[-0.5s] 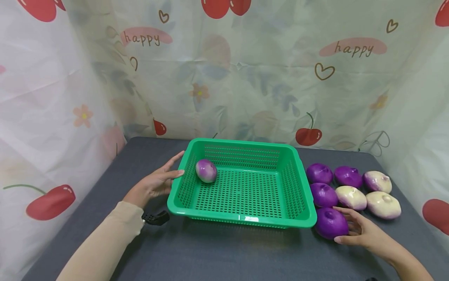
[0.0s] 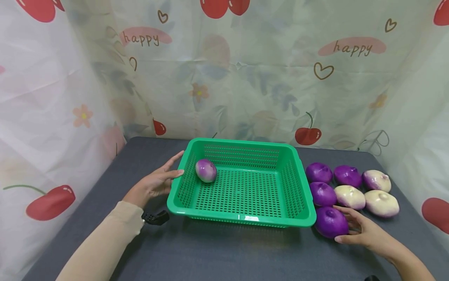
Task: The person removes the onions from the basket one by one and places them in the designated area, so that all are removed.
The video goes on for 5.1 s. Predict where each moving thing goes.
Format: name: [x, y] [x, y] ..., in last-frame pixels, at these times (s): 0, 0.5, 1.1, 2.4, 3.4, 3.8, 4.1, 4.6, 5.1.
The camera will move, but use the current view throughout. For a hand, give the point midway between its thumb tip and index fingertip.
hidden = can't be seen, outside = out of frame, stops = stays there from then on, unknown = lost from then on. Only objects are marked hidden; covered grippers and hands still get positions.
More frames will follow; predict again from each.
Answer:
white and purple onion: [206, 170] [206, 170] [206, 170] [206, 170] [206, 170] [206, 170] [206, 170] [211, 179] [209, 161]
right hand: [331, 217] [331, 217] [330, 218] [294, 148] [213, 161] [204, 162] [203, 169] [206, 178] [205, 160]

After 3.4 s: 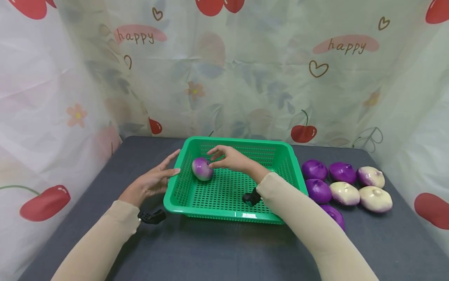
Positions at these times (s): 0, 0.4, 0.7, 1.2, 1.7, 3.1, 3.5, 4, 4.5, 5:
white and purple onion: [202, 169] [202, 169] [202, 169] [207, 178] [205, 159] [344, 163] [356, 189] [364, 210] [362, 219] [358, 221]
right hand: [209, 160] [201, 160] [199, 167] [202, 176] [201, 159] [343, 157] [355, 184] [364, 205] [363, 211] [358, 215]

